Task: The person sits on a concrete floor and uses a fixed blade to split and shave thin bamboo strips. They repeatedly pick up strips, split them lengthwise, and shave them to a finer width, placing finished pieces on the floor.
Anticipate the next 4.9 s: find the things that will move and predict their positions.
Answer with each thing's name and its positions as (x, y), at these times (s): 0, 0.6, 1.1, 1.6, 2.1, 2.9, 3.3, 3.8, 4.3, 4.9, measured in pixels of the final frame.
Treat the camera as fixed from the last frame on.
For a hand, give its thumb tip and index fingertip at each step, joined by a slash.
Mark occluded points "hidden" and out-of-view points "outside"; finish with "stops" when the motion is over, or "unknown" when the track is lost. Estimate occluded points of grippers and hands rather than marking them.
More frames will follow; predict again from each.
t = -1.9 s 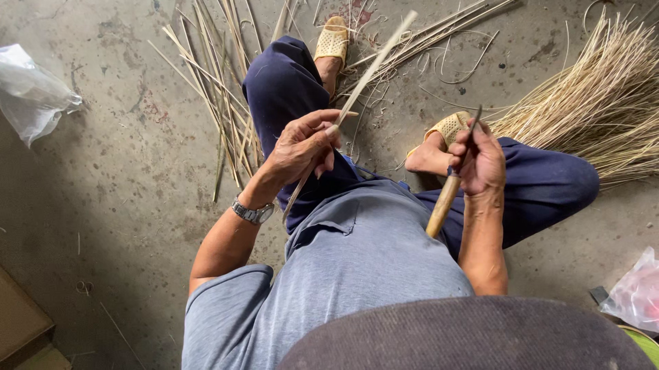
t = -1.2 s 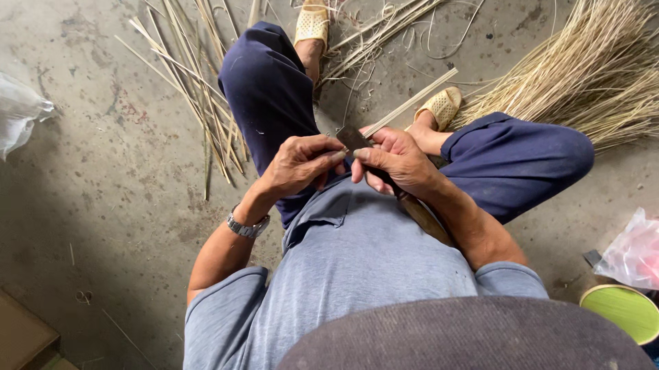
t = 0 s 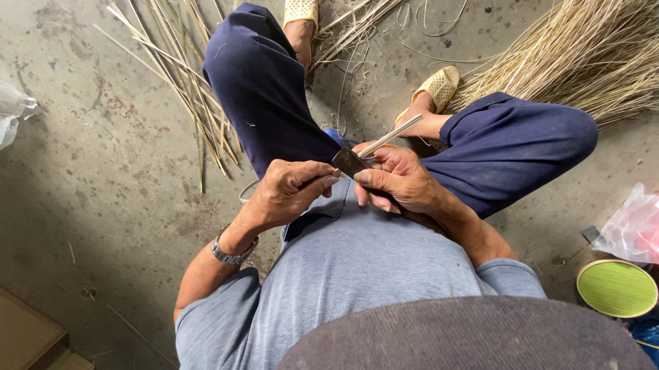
wooden-handled knife: (385, 191) (388, 187) (436, 193) (418, 136) (439, 106) (425, 104) (471, 44) hidden hidden (425, 118)
pale flat bamboo strip: (360, 155) (334, 177) (306, 193) (306, 163) (293, 136) (331, 100) (399, 59) (387, 48) (169, 54) (182, 90)
left hand: (335, 181)/(339, 172) (319, 194)/(322, 189) (284, 210)/(290, 209) (297, 173)/(303, 175) (274, 149)/(274, 141) (315, 124)/(318, 120) (322, 147)/(327, 150) (270, 172)/(277, 171) (182, 140)/(189, 141) (212, 134)/(215, 138)
right hand: (364, 174)/(347, 161) (370, 172)/(356, 155) (437, 127)/(426, 113) (382, 109)/(381, 89) (406, 89)/(423, 70) (417, 61)/(402, 43) outside unknown

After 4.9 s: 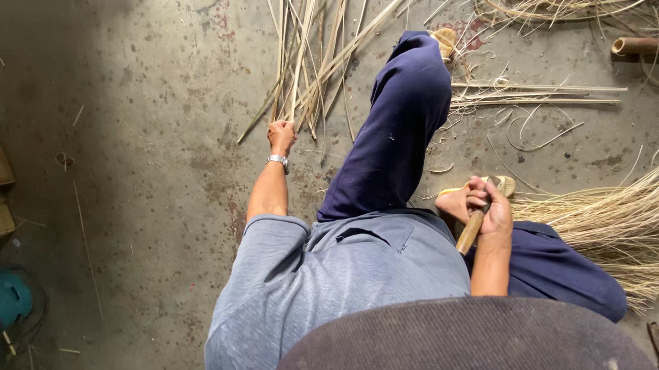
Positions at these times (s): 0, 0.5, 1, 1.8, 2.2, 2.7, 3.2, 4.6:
wooden-handled knife: (477, 216) (468, 218) (470, 228) (468, 226) (464, 227) (463, 222) (461, 223) (446, 197)
pale flat bamboo strip: (300, 60) (316, 75) hidden hidden hidden hidden hidden hidden
thin tan bamboo strip: hidden hidden hidden hidden (339, 13) (298, 1) stops
left hand: (296, 111)/(295, 115) (332, 105)/(322, 108) (315, 97)/(316, 94) (337, 99)/(332, 80) (330, 77)/(319, 61) (341, 66)/(333, 61) (402, 39)/(387, 33) unknown
right hand: (489, 177)/(476, 175) (471, 197)/(461, 196) (474, 207)/(466, 205) (472, 206)/(463, 206) (468, 209)/(460, 209) (465, 203)/(457, 203) (464, 205)/(456, 207) (447, 181)/(440, 181)

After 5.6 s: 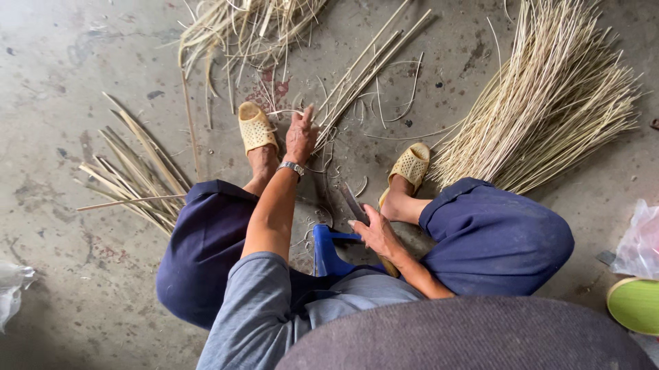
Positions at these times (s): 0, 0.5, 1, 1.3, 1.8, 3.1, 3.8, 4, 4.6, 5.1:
wooden-handled knife: (367, 225) (395, 202) (417, 174) (357, 211) (435, 260) (394, 349) (390, 355) (385, 323) (396, 319) (409, 294)
long pale bamboo strip: (355, 74) (364, 67) (406, 138) (306, 224) (306, 226) (361, 261) (364, 264) (365, 278) (364, 240) (369, 216)
left hand: (318, 121)/(313, 99) (345, 156)/(345, 141) (324, 211)/(288, 173) (343, 362)/(323, 343) (315, 222)/(322, 219) (360, 273)/(365, 271) (362, 272)/(365, 267) (366, 272)/(360, 256) (360, 256)/(362, 249) (364, 235)/(361, 227)
right hand: (352, 223)/(355, 217) (384, 188)/(384, 185) (393, 175)/(390, 172) (338, 220)/(340, 209) (423, 246)/(415, 240) (386, 357)/(382, 332) (383, 355)/(385, 345) (383, 331)/(386, 317) (392, 332)/(397, 316) (402, 311)/(408, 281)

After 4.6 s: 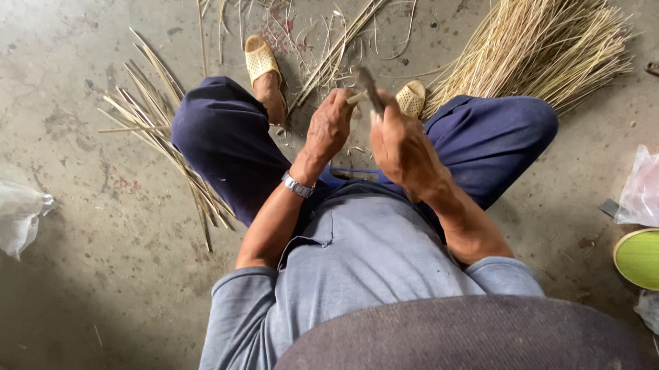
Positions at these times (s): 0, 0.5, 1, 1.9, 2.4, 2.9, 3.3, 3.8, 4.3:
wooden-handled knife: (377, 106) (389, 87) (401, 91) (369, 149) (354, 146) (344, 144) (380, 114) (339, 114) (370, 99)
long pale bamboo strip: (356, 99) (362, 85) (372, 83) (344, 109) (328, 112) (313, 114) (340, 84) (330, 81) (355, 85)
green-backed bamboo strip: hidden hidden hidden hidden hidden hidden (281, 108) (303, 101) (246, 101)
left hand: (351, 109)/(353, 95) (356, 96)/(354, 86) (363, 95)/(362, 84) (351, 105)/(319, 64) (337, 104)/(282, 68) (305, 109)/(268, 79) (241, 109)/(254, 95) (313, 104)/(307, 94) (242, 99)/(235, 90)
right hand: (374, 127)/(377, 98) (383, 108)/(388, 75) (394, 112)/(403, 74) (349, 125)/(344, 113) (333, 129)/(326, 113) (325, 128)/(311, 116) (366, 96)/(353, 75) (320, 90)/(319, 99) (361, 77)/(356, 82)

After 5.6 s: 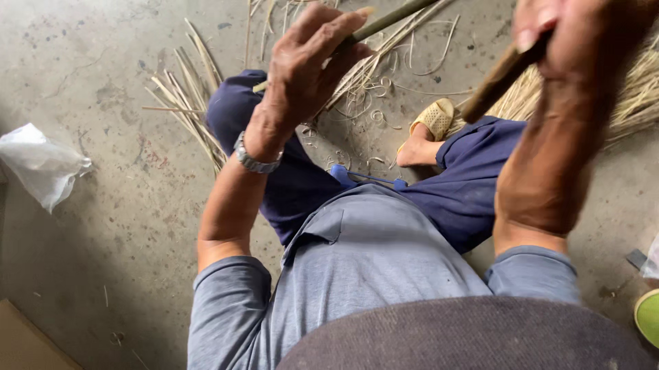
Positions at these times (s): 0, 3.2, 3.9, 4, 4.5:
wooden-handled knife: (515, 60) (544, 95) (397, 134) (400, 135) (442, 158)
long pale bamboo strip: hidden (456, 50) (378, 86) (371, 88) (362, 82)
green-backed bamboo strip: (355, 37) (197, 157) hidden hidden hidden
left hand: (371, 48)/(363, 11) (192, 111)/(180, 125) (371, 47)/outside (371, 52)/(378, 7) (361, 91)/(371, 75)
right hand: outside/(554, 1) (578, 43)/(576, 63) (372, 113)/(371, 105) (372, 113)/(372, 105) (424, 143)/(420, 148)

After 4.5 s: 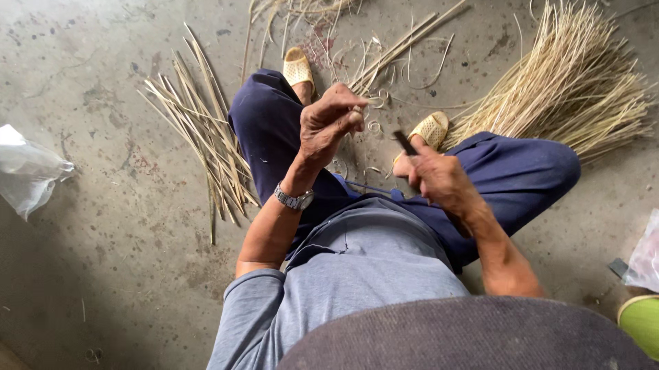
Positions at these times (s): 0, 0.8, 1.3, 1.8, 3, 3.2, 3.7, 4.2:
wooden-handled knife: (427, 177) (398, 182) (395, 180) (394, 178) (392, 178) (392, 178) (396, 192) (408, 195)
long pale bamboo strip: (357, 111) (373, 166) (374, 166) (374, 166) (374, 167) (374, 167) (378, 179) (385, 178)
left hand: (356, 119)/(366, 105) (374, 176)/(379, 162) (376, 177)/(381, 162) (376, 176)/(379, 164) (375, 177)/(379, 163) (376, 178)/(379, 163) (384, 191)/(385, 170) (402, 198)/(394, 186)
right hand: (411, 163)/(407, 167) (391, 187)/(388, 166) (391, 187)/(386, 167) (389, 186)/(387, 168) (388, 188)/(387, 171) (388, 188)/(388, 171) (387, 197)/(394, 182) (416, 216)/(426, 211)

